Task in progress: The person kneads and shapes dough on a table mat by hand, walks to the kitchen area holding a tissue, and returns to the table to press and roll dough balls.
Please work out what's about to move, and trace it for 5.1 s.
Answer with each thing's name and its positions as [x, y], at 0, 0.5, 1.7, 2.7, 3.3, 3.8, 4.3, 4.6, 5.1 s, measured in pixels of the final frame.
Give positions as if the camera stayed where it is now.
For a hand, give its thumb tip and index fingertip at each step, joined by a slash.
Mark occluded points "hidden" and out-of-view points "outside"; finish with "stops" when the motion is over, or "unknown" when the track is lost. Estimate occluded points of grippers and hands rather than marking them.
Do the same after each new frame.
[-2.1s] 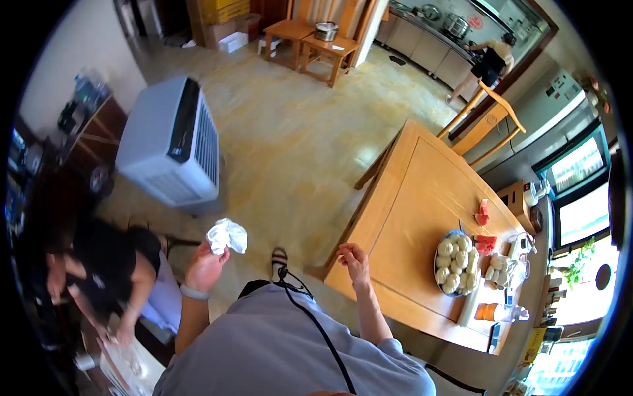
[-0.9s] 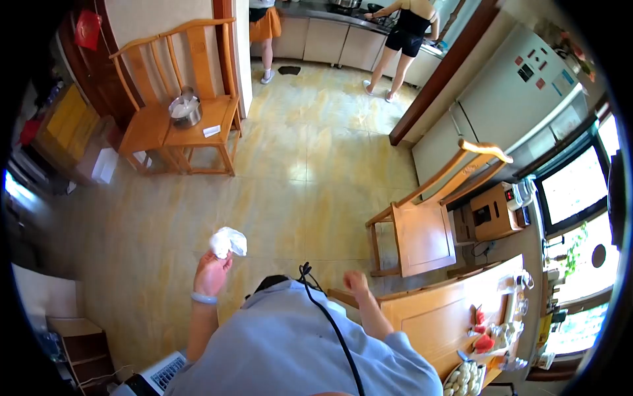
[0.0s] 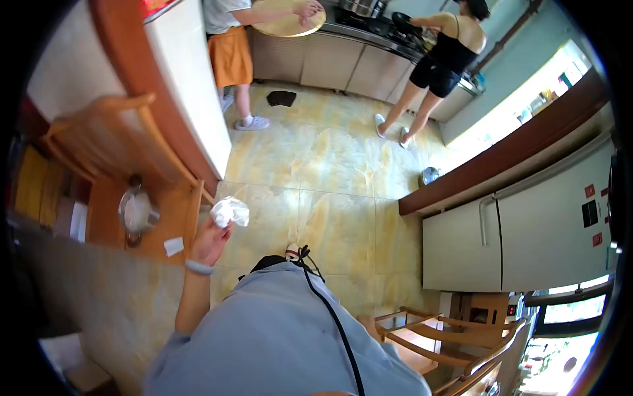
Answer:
crumpled white tissue: [229, 211] [223, 129] [229, 62] [162, 80] hidden hidden hidden hidden hidden
left hand: [224, 225]/[224, 212] [217, 132]/[219, 128] [227, 61]/[228, 62] [195, 81]/[196, 83] [239, 103]/[238, 106] [249, 109]/[248, 112] [243, 127]/[242, 131] [252, 139]/[251, 142] [318, 225]/[315, 225]
right hand: [355, 318]/[354, 322] [330, 138]/[331, 139] [295, 82]/[294, 84] [314, 84]/[313, 86] [327, 112]/[328, 114] [347, 155]/[345, 157] [314, 207]/[312, 213] [310, 244]/[307, 248] [270, 344]/[270, 342]

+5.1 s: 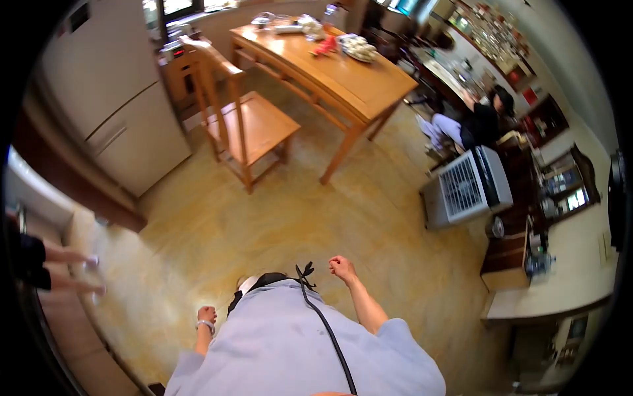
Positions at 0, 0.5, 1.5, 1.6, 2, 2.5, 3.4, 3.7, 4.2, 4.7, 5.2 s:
left hand: [212, 307]/[214, 308] [272, 184]/[270, 187] [411, 101]/[410, 104] [419, 94]/[418, 97] [434, 80]/[433, 82] [406, 65]/[406, 67] [435, 25]/[435, 25] [432, 30]/[432, 29] [427, 52]/[427, 53] [429, 56]/[429, 57] [433, 57]/[434, 61]
right hand: [330, 262]/[329, 262] [381, 260]/[379, 260] [445, 147]/[444, 149] [443, 149]/[442, 152] [446, 150]/[445, 154] [441, 76]/[439, 77] [436, 60]/[436, 60] [438, 63]/[439, 65] [434, 63]/[438, 65] [433, 64]/[437, 68] [435, 61]/[437, 63]

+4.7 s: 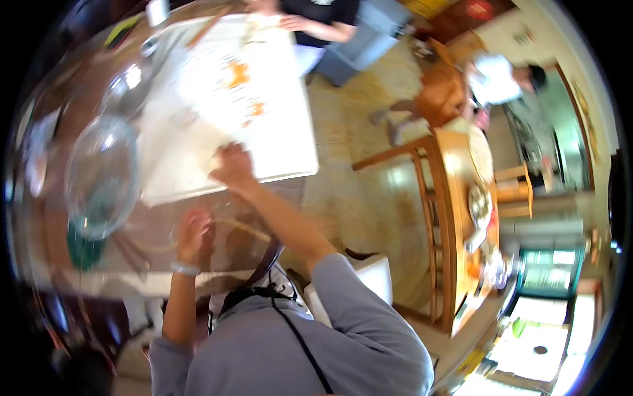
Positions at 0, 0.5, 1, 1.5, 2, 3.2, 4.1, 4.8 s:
lump of white dough: [218, 162] [223, 167] [219, 248] [220, 229] [201, 216] [195, 214] [194, 215] [207, 204]
left hand: [203, 216]/[204, 212] [207, 190]/[206, 180] [221, 262]/[221, 234] [215, 243]/[220, 218] [202, 232]/[200, 205] [183, 215]/[191, 200] [187, 227]/[191, 202] [80, 267]/[82, 264]
right hand: [212, 177]/[220, 151] [218, 168]/[232, 152] [216, 237]/[224, 221] [221, 226]/[223, 205] [198, 213]/[202, 191] [194, 208]/[195, 191] [195, 204]/[195, 190] [133, 275]/[128, 255]

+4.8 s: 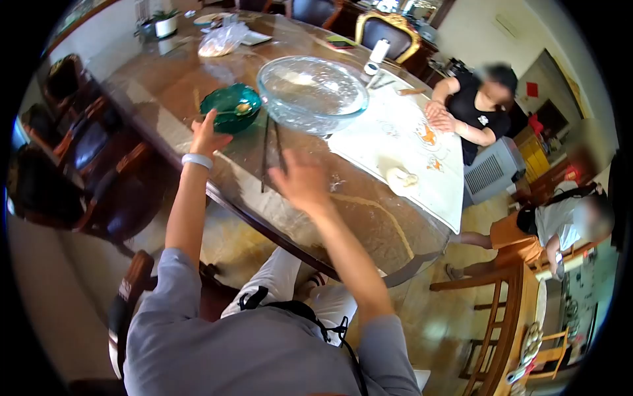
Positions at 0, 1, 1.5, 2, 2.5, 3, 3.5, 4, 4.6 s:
lump of white dough: [402, 180] [402, 180] [402, 180] [402, 180] [402, 180] [402, 180] [396, 174] [399, 180] [416, 188]
green glass bowl with gold spoon: [230, 108] [267, 171] [352, 208] [275, 171] [223, 117] [226, 110] stops
pair of dark chopsticks: [272, 148] [353, 204] [403, 212] [357, 208] [281, 144] [268, 117] [278, 137] stops
left hand: [216, 110]/[205, 119] [234, 183]/[240, 156] [321, 215]/[327, 184] [246, 181]/[250, 157] [202, 127]/[205, 117] [210, 118]/[208, 117] [298, 164]/[300, 153] [393, 169]/[381, 156] [413, 176]/[413, 175]
right hand: [275, 169]/[288, 153] [361, 239]/[354, 228] [395, 257]/[389, 249] [375, 247]/[363, 244] [295, 171]/[298, 169] [280, 139]/[282, 138] [383, 165]/[392, 157] [404, 184]/[422, 177] [423, 182]/[425, 170]

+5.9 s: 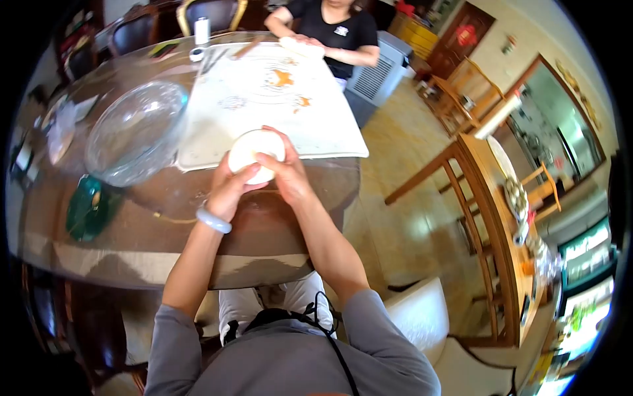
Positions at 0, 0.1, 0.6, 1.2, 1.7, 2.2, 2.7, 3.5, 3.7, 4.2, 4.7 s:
lump of white dough: [256, 155] [257, 154] [271, 161] [265, 156] [262, 157] [262, 157] [284, 146] [250, 144] [255, 141] [259, 145] [258, 157]
left hand: [258, 165]/[251, 147] [256, 162]/[253, 146] [250, 154]/[263, 148] [256, 159]/[254, 151] [256, 159]/[251, 152] [247, 151]/[251, 149] [250, 153]/[243, 130] [178, 134]/[193, 130] [177, 135]/[195, 132] [191, 139]/[210, 137] [184, 138]/[205, 137]
right hand: [256, 156]/[265, 127] [259, 153]/[266, 125] [267, 147]/[269, 131] [261, 150]/[263, 137] [269, 143]/[264, 138] [279, 138]/[263, 136] [295, 131]/[282, 126] [232, 123]/[240, 125] [230, 123]/[246, 124] [225, 111]/[242, 125] [223, 125]/[237, 132]

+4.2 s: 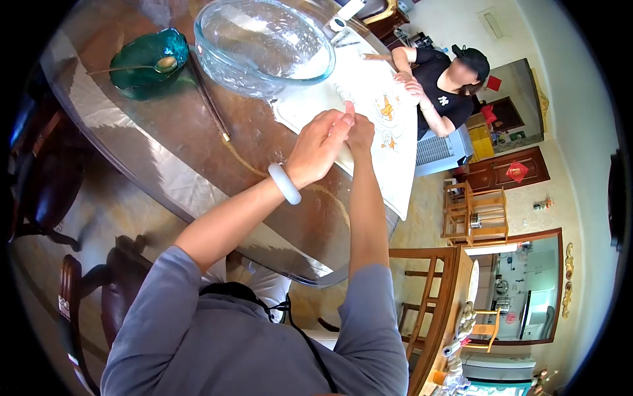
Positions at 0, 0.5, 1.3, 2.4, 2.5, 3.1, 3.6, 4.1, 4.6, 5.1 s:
lump of white dough: [344, 150] [341, 162] [338, 150] [346, 143] [346, 143] [346, 143] [346, 143] [339, 135] [337, 134] [344, 137]
left hand: [345, 120]/[349, 127] [341, 113]/[348, 124] [334, 111]/[342, 119] [344, 123]/[350, 133] [341, 129]/[347, 128] [340, 129]/[343, 134] [346, 141]/[352, 152] [349, 136]/[352, 145] stops
right hand: [349, 104]/[346, 124] [344, 117]/[344, 130] [353, 120]/[352, 131] [404, 168]/[423, 159] [452, 259]/[469, 260] outside [399, 257]/[402, 243] [351, 129]/[353, 132] [350, 123]/[351, 131] [358, 107]/[355, 117]

